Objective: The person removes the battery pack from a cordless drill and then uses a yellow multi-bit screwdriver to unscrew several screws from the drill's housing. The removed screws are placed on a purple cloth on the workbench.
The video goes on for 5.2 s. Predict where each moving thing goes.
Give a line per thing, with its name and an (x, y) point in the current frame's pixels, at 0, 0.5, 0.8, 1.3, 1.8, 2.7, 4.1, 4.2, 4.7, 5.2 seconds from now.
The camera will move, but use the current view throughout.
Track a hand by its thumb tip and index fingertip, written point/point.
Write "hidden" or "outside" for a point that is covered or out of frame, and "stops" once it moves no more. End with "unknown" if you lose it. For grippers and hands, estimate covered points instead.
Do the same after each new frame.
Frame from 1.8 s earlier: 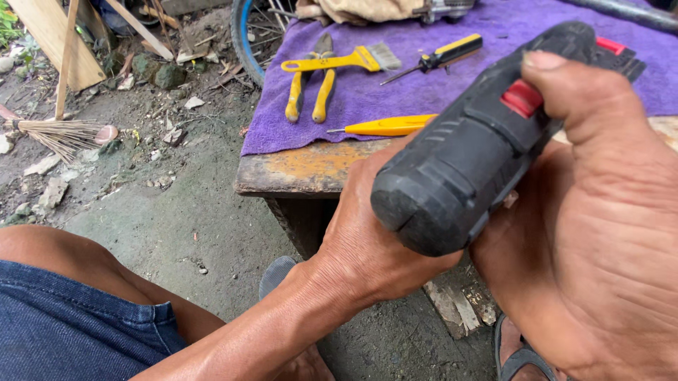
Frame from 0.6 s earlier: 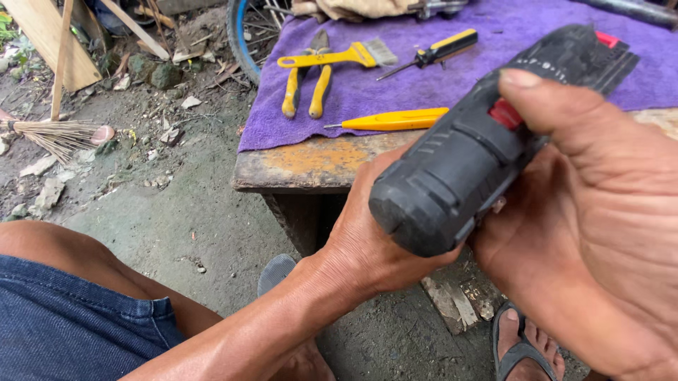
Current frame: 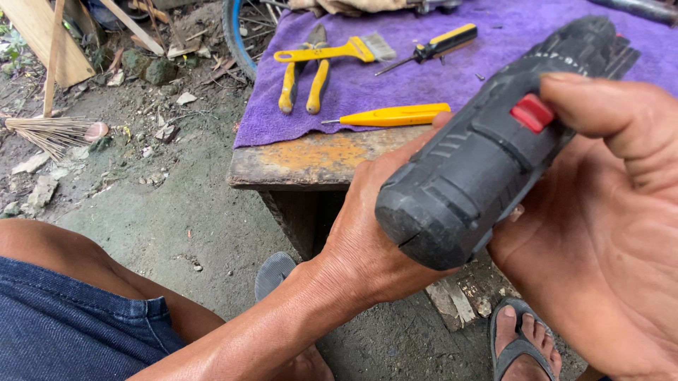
black cordless drill: (493, 148) (485, 148) (484, 145) (487, 152) (494, 148) (487, 154) (439, 118) (434, 126) (419, 125) (508, 142)
left hand: (484, 219)/(477, 160) (478, 217)/(472, 127) (462, 223)/(466, 142) (476, 224)/(472, 138) (480, 222)/(463, 135) (477, 229)/(465, 127) (481, 152)/(502, 178) (470, 160)/(498, 192) (421, 154)/(452, 187) (338, 55)/(342, 96)
right hand: (569, 78)/(480, 117) (552, 97)/(469, 117) (549, 124)/(473, 124) (481, 139)/(454, 134) (483, 128)/(469, 133) (514, 93)/(469, 143) (573, 12)/(491, 29) (568, 25)/(503, 37) (504, 56)/(449, 81) (582, 70)/(530, 85)

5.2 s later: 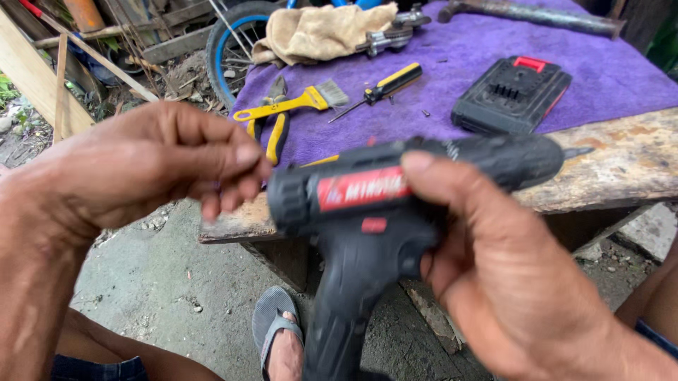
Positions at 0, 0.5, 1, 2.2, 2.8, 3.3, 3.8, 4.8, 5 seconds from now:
black cordless drill: (387, 222) (386, 259) (394, 252) (385, 232) (380, 236) (393, 236) (397, 239) (359, 204) (350, 156)
yellow screwdriver: (321, 161) (321, 161) (321, 161) (291, 69) (333, 107) (328, 100) (328, 99) (311, 58) (285, 4)
left hand: (254, 154)/(268, 181) (323, 121)/(337, 115) (360, 97)/(358, 75) (212, 42)/(243, 48) (218, 127)/(243, 107) (252, 139)/(271, 108) (267, 142)/(279, 101) (250, 66)/outside outside
right hand: (425, 166)/(403, 170) (405, 210)/(382, 204) (406, 204)/(389, 202) (397, 191)/(395, 180) (382, 201)/(396, 175) (389, 201)/(411, 185) (383, 197)/(392, 194) (351, 162)/(347, 171) (343, 112)/(340, 117)

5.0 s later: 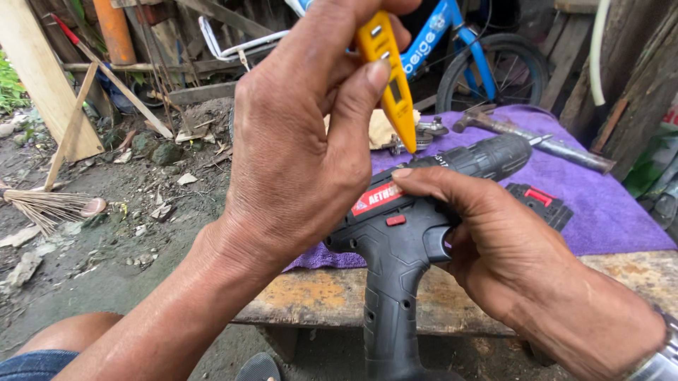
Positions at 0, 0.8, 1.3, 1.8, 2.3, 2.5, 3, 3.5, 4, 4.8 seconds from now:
black cordless drill: (408, 222) (423, 212) (419, 214) (415, 224) (409, 228) (409, 230) (413, 229) stops
yellow screwdriver: (391, 85) (413, 60) (422, 72) (439, 80) (415, 89) (422, 81) (418, 96) (418, 105) (424, 106) (440, 98)
left hand: (363, 78)/(393, 20) (380, 72)/(403, 14) (408, 77)/(435, 25) (428, 86)/(453, 40) (448, 70)/(414, 45) (445, 84)/(445, 34) (439, 90)/(421, 54) (400, 111)/(449, 54) (419, 106)/(466, 71) (452, 93)/(471, 53)
right hand: (410, 180)/(402, 181) (427, 172)/(424, 173) (424, 171)/(418, 174) (417, 184)/(411, 186) (410, 196)/(409, 198) (406, 196)/(407, 198) (414, 192)/(406, 193) stops

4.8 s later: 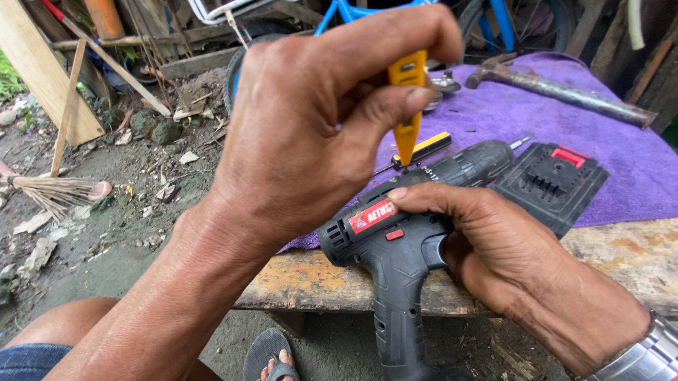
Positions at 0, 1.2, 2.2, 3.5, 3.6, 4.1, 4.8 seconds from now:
yellow screwdriver: (407, 106) (396, 109) (414, 104) (422, 110) (413, 109) (390, 107) (410, 104)
left hand: (428, 95)/(443, 50) (387, 111)/(422, 44) (444, 83)/(438, 50) (420, 111)/(454, 62) (435, 103)/(453, 51) (438, 93)/(384, 66) (438, 97)/(441, 70)

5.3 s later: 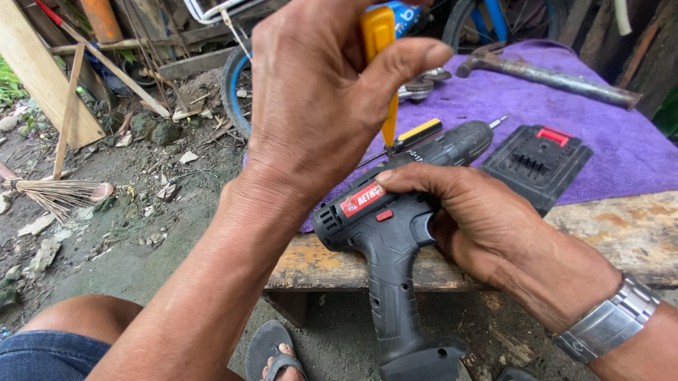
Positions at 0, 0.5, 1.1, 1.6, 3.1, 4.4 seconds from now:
black cordless drill: (394, 215) (395, 214) (395, 215) (395, 215) (398, 206) (404, 204)
yellow screwdriver: (385, 76) (377, 78) (374, 78) (365, 76) (362, 122) (304, 136)
left hand: (426, 47)/(382, 44) (403, 29)/(382, 10) (383, 43)/(369, 36) (378, 34)/(361, 40) (395, 146)/(386, 148) (343, 68)/(337, 108)
right hand: (390, 176)/(390, 176) (390, 175)/(391, 177) (391, 174)/(392, 177) (391, 175)/(392, 177) (394, 167)/(392, 165) (402, 158)/(407, 160)

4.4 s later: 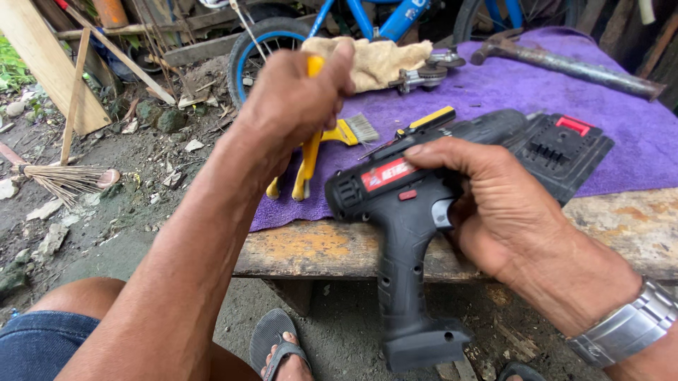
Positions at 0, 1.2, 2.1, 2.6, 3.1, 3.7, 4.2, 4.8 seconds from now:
black cordless drill: (415, 196) (437, 183) stops
yellow screwdriver: (314, 125) (311, 75) (331, 98) (341, 87) (362, 87) (350, 56) (359, 92) (358, 94)
left hand: (355, 54)/(347, 97) (336, 51)/(316, 65) (358, 78)/(332, 82) (396, 87)/(359, 42) (377, 51)/(364, 58) (372, 52)/(370, 23) (388, 58)/(368, 47) (360, 43)/(375, 15)
right hand: (414, 148)/(419, 150) (424, 138)/(422, 145) (419, 143)/(421, 151) stops

